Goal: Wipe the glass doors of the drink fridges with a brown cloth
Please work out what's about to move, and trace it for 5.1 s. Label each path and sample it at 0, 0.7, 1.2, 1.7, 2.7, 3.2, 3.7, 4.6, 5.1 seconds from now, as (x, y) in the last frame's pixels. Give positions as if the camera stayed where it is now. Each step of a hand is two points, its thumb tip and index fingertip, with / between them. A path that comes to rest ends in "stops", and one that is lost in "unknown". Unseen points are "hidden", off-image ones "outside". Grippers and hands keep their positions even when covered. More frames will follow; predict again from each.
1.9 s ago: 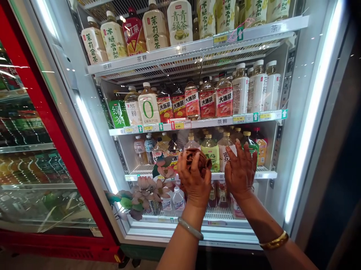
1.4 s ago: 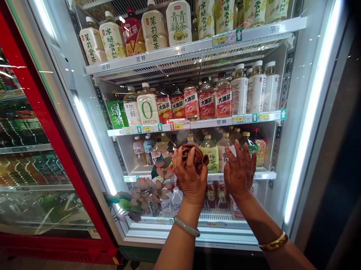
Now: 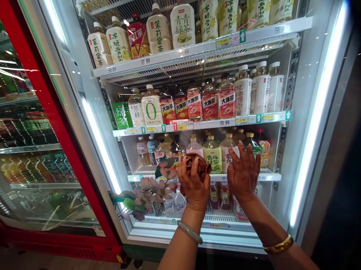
brown cloth: (196, 167) (193, 158) (213, 181) (199, 173) (170, 164) (203, 181) (204, 181) (184, 166) (199, 180)
left hand: (201, 170)/(195, 158) (200, 164)/(195, 151) (222, 189)/(226, 179) (206, 178)/(201, 167) (180, 168)/(167, 156) (213, 186)/(217, 177) (212, 187)/(214, 177) (192, 172)/(187, 160) (209, 187)/(208, 176)
right hand: (230, 163)/(230, 148) (229, 163)/(229, 148) (230, 163)/(230, 148) (230, 164)/(230, 148) (230, 164)/(230, 149) (226, 165)/(226, 151) (221, 167)/(222, 154) (223, 167)/(227, 152) (222, 167)/(226, 152)

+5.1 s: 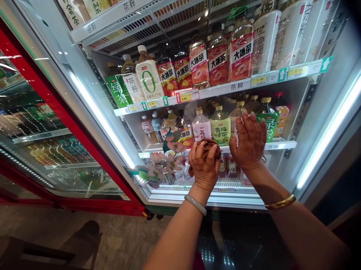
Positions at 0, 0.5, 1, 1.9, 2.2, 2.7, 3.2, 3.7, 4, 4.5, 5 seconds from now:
brown cloth: (206, 151) (178, 144) (198, 131) (179, 138) (210, 152) (189, 143) (179, 139) (218, 150) (171, 141) (199, 140) (198, 135)
left hand: (217, 157)/(216, 147) (187, 146)/(174, 137) (206, 138)/(203, 125) (189, 141)/(176, 130) (219, 158)/(220, 148) (197, 148)/(188, 137) (188, 142)/(176, 131) (226, 158)/(230, 147) (180, 141)/(163, 134) (205, 148)/(202, 134) (206, 143)/(202, 128)

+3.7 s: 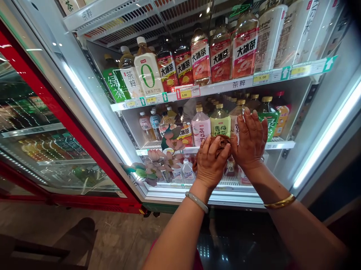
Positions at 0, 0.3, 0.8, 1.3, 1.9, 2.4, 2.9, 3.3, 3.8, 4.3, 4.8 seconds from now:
brown cloth: (218, 149) (170, 138) (198, 138) (198, 133) (211, 151) (198, 148) (179, 141) (205, 139) (216, 147) (204, 141) (194, 133)
left hand: (225, 156)/(230, 145) (179, 139)/(162, 130) (204, 146)/(202, 132) (205, 141)/(202, 125) (218, 158)/(221, 147) (206, 154)/(203, 142) (187, 146)/(172, 134) (211, 147)/(212, 133) (224, 155)/(228, 143) (211, 150)/(211, 135) (201, 143)/(197, 127)

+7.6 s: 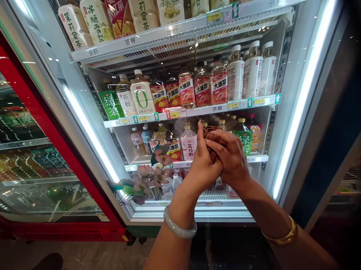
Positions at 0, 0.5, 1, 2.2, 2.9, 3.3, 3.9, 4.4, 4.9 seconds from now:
brown cloth: (213, 140) (212, 141) (224, 141) (245, 138) (241, 139) (221, 153) (216, 159) (230, 146) (241, 144)
left hand: (219, 158)/(203, 121) (199, 148)/(189, 131) (205, 155)/(194, 136) (208, 160)/(195, 139) (210, 161)/(197, 141) (210, 161)/(197, 141) (210, 162)/(198, 142) (211, 164)/(199, 144) (218, 166)/(205, 146)
right hand: (212, 152)/(206, 141) (206, 150)/(202, 139) (217, 145)/(216, 131) (238, 137)/(239, 126) (235, 139)/(239, 128) (216, 155)/(214, 147) (210, 161)/(207, 155) (225, 145)/(227, 137) (237, 142)/(240, 133)

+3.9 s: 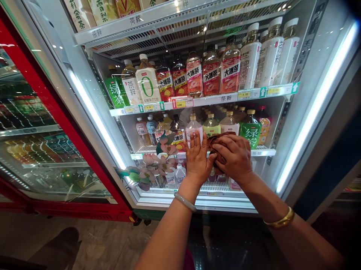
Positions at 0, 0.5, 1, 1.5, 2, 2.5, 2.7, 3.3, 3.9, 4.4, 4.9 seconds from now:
brown cloth: (222, 150) (237, 138) (250, 135) (227, 148) (229, 149) (257, 129) (235, 140) (247, 140) (273, 132) (278, 135) (235, 151)
left hand: (215, 153)/(204, 133) (217, 155)/(205, 134) (223, 158)/(211, 136) (214, 157)/(212, 137) (218, 158)/(213, 136) (223, 158)/(210, 136) (225, 158)/(211, 136) (232, 158)/(219, 136) (233, 157)/(221, 136) (232, 157)/(219, 136) (215, 149)/(207, 132)
right hand: (215, 152)/(213, 146) (232, 136)/(235, 128) (245, 133)/(249, 124) (221, 150)/(219, 143) (227, 154)/(219, 147) (246, 134)/(261, 117) (229, 143)/(235, 130) (241, 145)/(249, 131) (262, 139)/(280, 122) (266, 141)/(283, 125) (233, 154)/(233, 143)

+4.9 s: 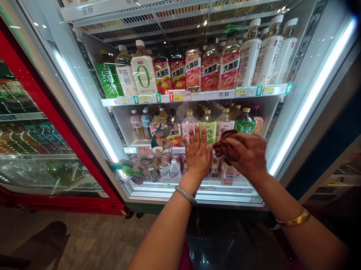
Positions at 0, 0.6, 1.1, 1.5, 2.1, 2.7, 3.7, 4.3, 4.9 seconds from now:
brown cloth: (229, 147) (217, 147) (210, 150) (236, 130) (234, 130) (233, 132) (235, 131) (219, 147) (219, 132)
left hand: (210, 145)/(203, 127) (196, 144)/(194, 128) (195, 147)/(195, 130) unknown
right hand: (227, 150)/(228, 138) (216, 151)/(216, 140) (207, 153)/(206, 144) (228, 135)/(239, 120) (225, 136)/(236, 121) (225, 140)/(231, 125) (230, 137)/(238, 121) (217, 152)/(216, 141) (215, 140)/(221, 124)

